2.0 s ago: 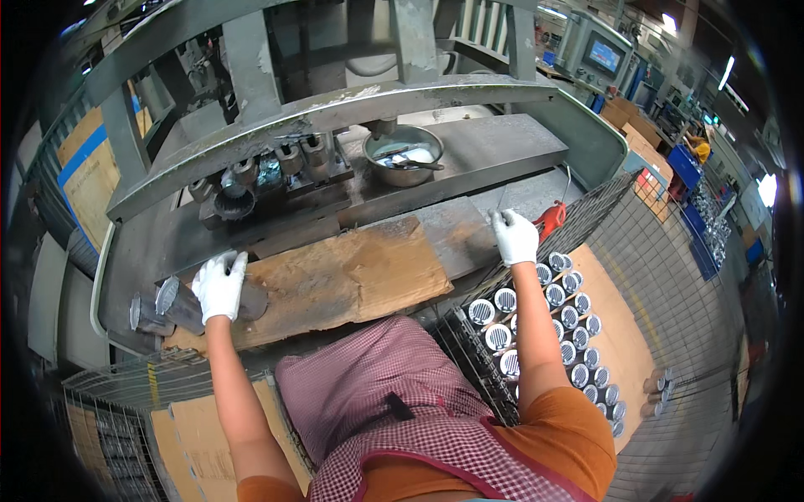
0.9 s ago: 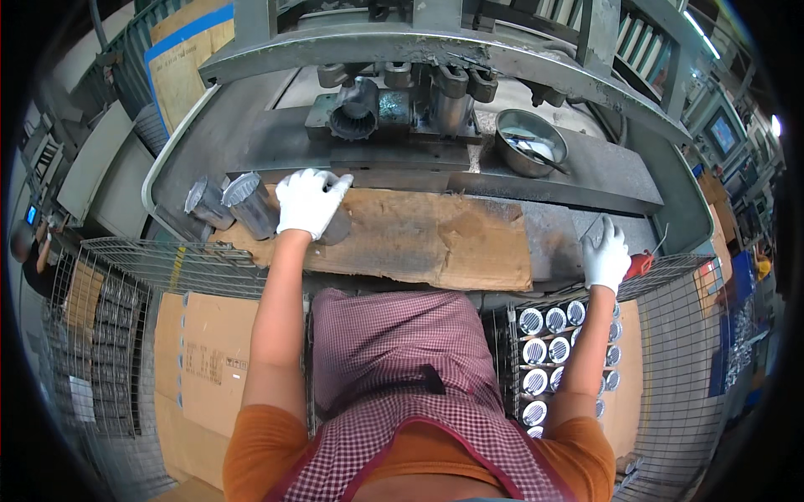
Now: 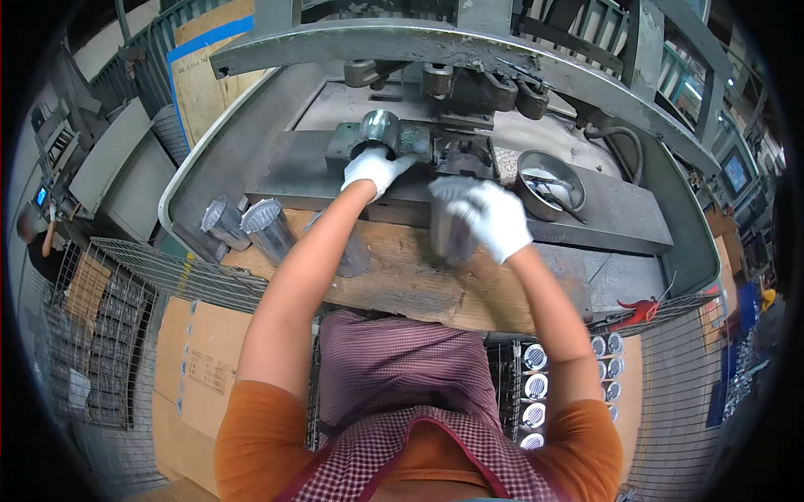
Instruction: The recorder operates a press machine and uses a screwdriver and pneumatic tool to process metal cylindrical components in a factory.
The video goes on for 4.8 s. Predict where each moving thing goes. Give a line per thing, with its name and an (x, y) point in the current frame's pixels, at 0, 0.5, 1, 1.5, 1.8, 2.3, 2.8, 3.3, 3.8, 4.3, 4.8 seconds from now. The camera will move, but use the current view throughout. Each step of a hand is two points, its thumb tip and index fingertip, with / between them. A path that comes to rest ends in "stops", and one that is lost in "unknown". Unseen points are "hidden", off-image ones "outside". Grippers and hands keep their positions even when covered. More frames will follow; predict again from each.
ribbed metal cylinder: (454, 220) (442, 254) (442, 254) (442, 254) (442, 254) (442, 254) (442, 254) (485, 266) (475, 266) (471, 272) (469, 271)
ribbed metal cylinder: (376, 137) (393, 138) (433, 137) (433, 138) (440, 150) stops
ribbed metal cylinder: (347, 248) (347, 248) (347, 248) (339, 242) (320, 162) (342, 142) (344, 154) stops
red air blow gun: (639, 311) (639, 311) (639, 311) (639, 311) (639, 311) (639, 311) (618, 316) (596, 320) (519, 309) (507, 321) (518, 311)
left hand: (410, 159)/(387, 152) (394, 151)/(382, 144) (398, 147)/(381, 141) (350, 233)/(338, 234) (295, 150)/(299, 151) (364, 152)/(346, 143) (382, 184)/(348, 158) (481, 288)/(497, 253) (478, 285)/(485, 251) (473, 292)/(482, 263) (472, 288)/(481, 261)
right hand: (453, 208)/(466, 205) (439, 212)/(457, 197) (429, 175)/(445, 175) (434, 174)/(447, 175) (566, 235)/(573, 233) (608, 272)/(603, 281) (633, 281)/(643, 279) (570, 325)/(577, 315) (498, 320)/(505, 312) (488, 333)/(496, 325) (499, 321)/(510, 315)

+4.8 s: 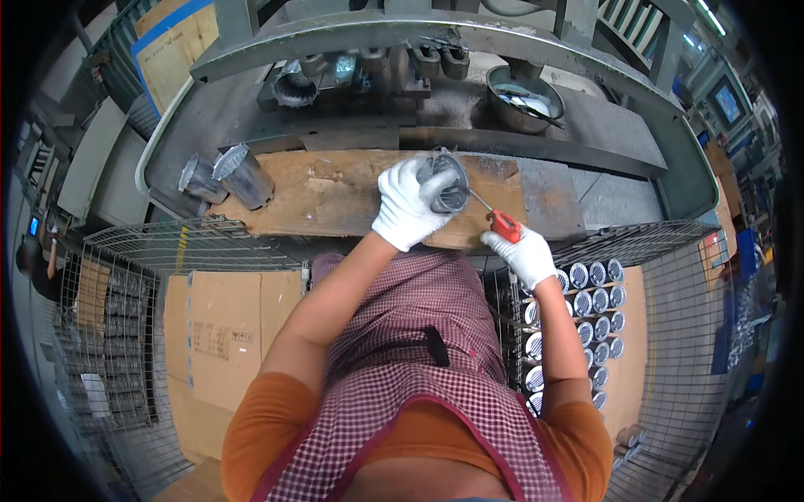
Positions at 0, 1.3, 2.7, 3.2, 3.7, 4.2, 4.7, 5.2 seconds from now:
ribbed metal cylinder: (443, 183) (393, 174) (393, 174) (393, 174) (422, 193) (523, 234) (610, 319) (628, 378)
red air blow gun: (504, 226) (642, 228) stops
black-handled brush: (539, 114) (543, 115) (384, 29) (530, 63) (541, 115) (541, 115) hidden hidden
left hand: (452, 204)/(454, 170) (323, 165)/(312, 152) (330, 169)/(327, 158) (362, 168)/(347, 145) (426, 238)/(403, 212) (506, 289)/(510, 240) (589, 255)/(606, 214) (584, 228)/(576, 208)
right hand: (484, 237)/(497, 234) (542, 120)/(558, 112) (379, 31)/(386, 24) (538, 66)/(541, 66) (553, 130)/(580, 112) (583, 235)/(517, 202) (630, 341)/(616, 320) (626, 367)/(638, 384)

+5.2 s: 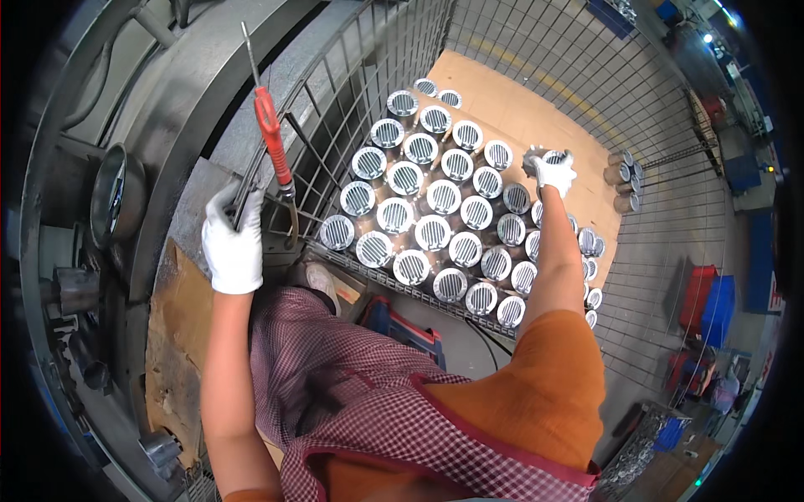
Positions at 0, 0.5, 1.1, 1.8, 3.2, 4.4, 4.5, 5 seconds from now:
ribbed metal cylinder: (548, 162) (522, 168) hidden hidden hidden hidden hidden hidden
ribbed metal cylinder: (161, 449) (161, 449) (161, 449) (146, 416) (160, 422) stops
printed cardboard sheet: (288, 477) (288, 477) (288, 477) (288, 477) (304, 487) outside outside outside
left hand: (257, 196)/(233, 190) (258, 192)/(237, 191) (253, 291)/(231, 266) (141, 406)/(142, 405) outside/(356, 491) outside outside outside
right hand: (532, 157)/(565, 151) (509, 168)/(523, 172) (242, 165)/(256, 154) (242, 114)/(255, 99) (261, 133)/(288, 101) (236, 158)/(262, 121) (246, 153)/(271, 118) (245, 141)/(272, 107)

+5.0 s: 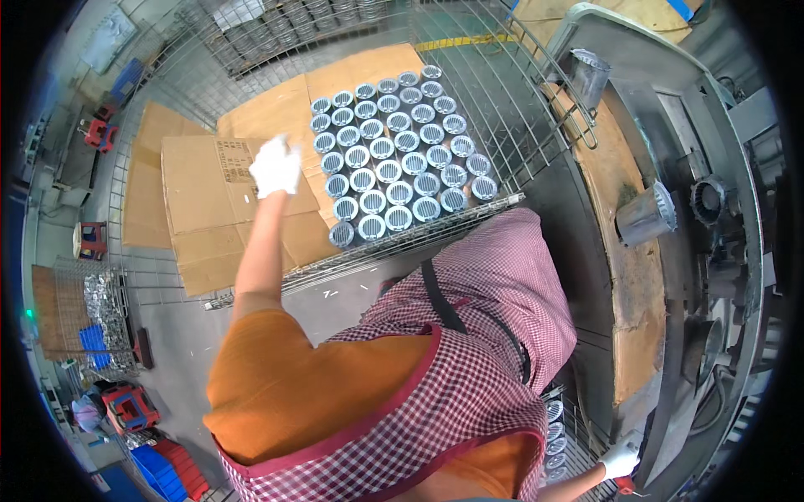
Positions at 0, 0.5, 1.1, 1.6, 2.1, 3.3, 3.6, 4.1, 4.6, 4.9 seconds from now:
left hand: (296, 146)/(283, 136) (640, 160)/(643, 154) (598, 107)/(576, 100) (600, 106)/(581, 96) (618, 112)/(602, 112) (620, 106)/(607, 111) (604, 97)/(584, 95) (607, 96)/(585, 93) stops
right hand: (635, 433)/(629, 449) (651, 426)/(647, 435) (646, 434)/(633, 440) (645, 435)/(632, 441) (654, 440)/(648, 447) (658, 438)/(651, 447) (641, 437)/(638, 444) (645, 437)/(633, 442) (645, 436)/(635, 442) (658, 424)/(661, 429)

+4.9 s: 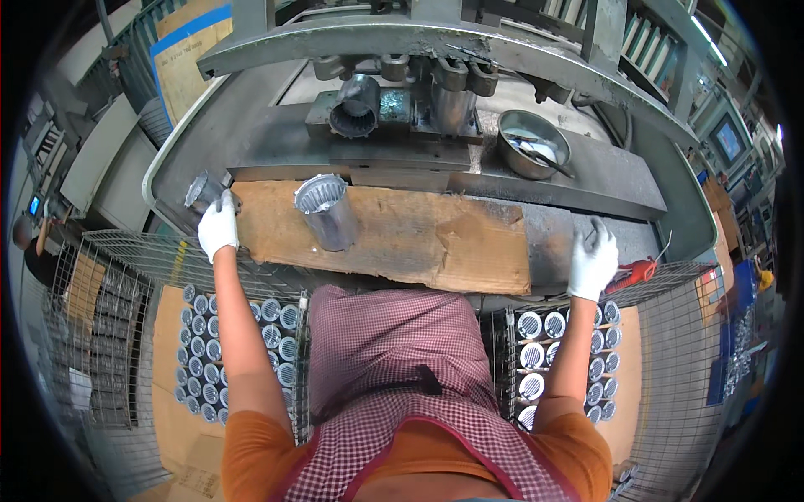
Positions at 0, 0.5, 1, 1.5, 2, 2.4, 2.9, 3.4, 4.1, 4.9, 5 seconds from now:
ribbed metal cylinder: (452, 105) (451, 101) (414, 206) (414, 224) (414, 224) (414, 224) (414, 224) (414, 224) (484, 238) (468, 240) (464, 240)
ribbed metal cylinder: (356, 108) (356, 108) (333, 104) (380, 95) (408, 99) stops
ribbed metal cylinder: (327, 212) (327, 212) (327, 212) (327, 212) (327, 212) (328, 210) (314, 103) (310, 114) stops
red air blow gun: (638, 272) (638, 272) (638, 272) (638, 272) (638, 272) (638, 272) (638, 272) (638, 272) (515, 295) (498, 280) (502, 279)
left hand: (227, 191)/(221, 201) (237, 198)/(231, 209) (369, 118)/(345, 119) (383, 110)/(374, 106) (368, 131)/(342, 141) (343, 200)/(328, 200) (329, 108)/(323, 107) (344, 126)/(321, 124) (468, 254)/(487, 213) (463, 256)/(473, 226) (464, 257)/(469, 226)
right hand: (587, 227)/(595, 224) (453, 98)/(458, 95) (407, 217)/(417, 212) (417, 156)/(438, 142) (408, 135)/(429, 133) (417, 127)/(436, 130) (599, 241)/(600, 245) (602, 242)/(605, 249) (509, 305)/(509, 292) (485, 293)/(498, 287) (490, 289)/(507, 288)

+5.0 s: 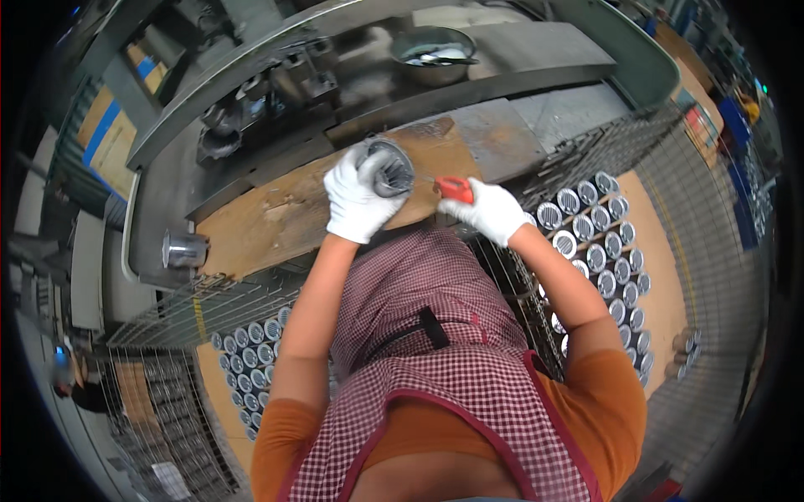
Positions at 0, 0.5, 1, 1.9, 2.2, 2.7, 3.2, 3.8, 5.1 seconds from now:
ribbed metal cylinder: (386, 169) (381, 169) (343, 172) (326, 181) (325, 181) (325, 183) (326, 181) (320, 182) (528, 198)
red air blow gun: (454, 190) (439, 199) (595, 97) (595, 128) stops
black-handled brush: (452, 60) (452, 60) (452, 60) (452, 60) (455, 48) (457, 54) (285, 54) (414, 23) hidden
left hand: (404, 186)/(387, 154) (399, 187)/(381, 155) (353, 174)/(326, 160) (320, 197)/(302, 170) (321, 197)/(301, 170) (321, 197)/(302, 169) (324, 196)/(306, 169) (341, 201)/(315, 187) (505, 265)/(521, 161)
right hand: (443, 204)/(467, 197) (426, 221)/(438, 202) (574, 98)/(582, 92) (457, 58)/(477, 41) (463, 56)/(471, 55) (462, 61)/(469, 55) (296, 63)/(307, 51) (424, 25)/(437, 25) (577, 225)/(521, 166)

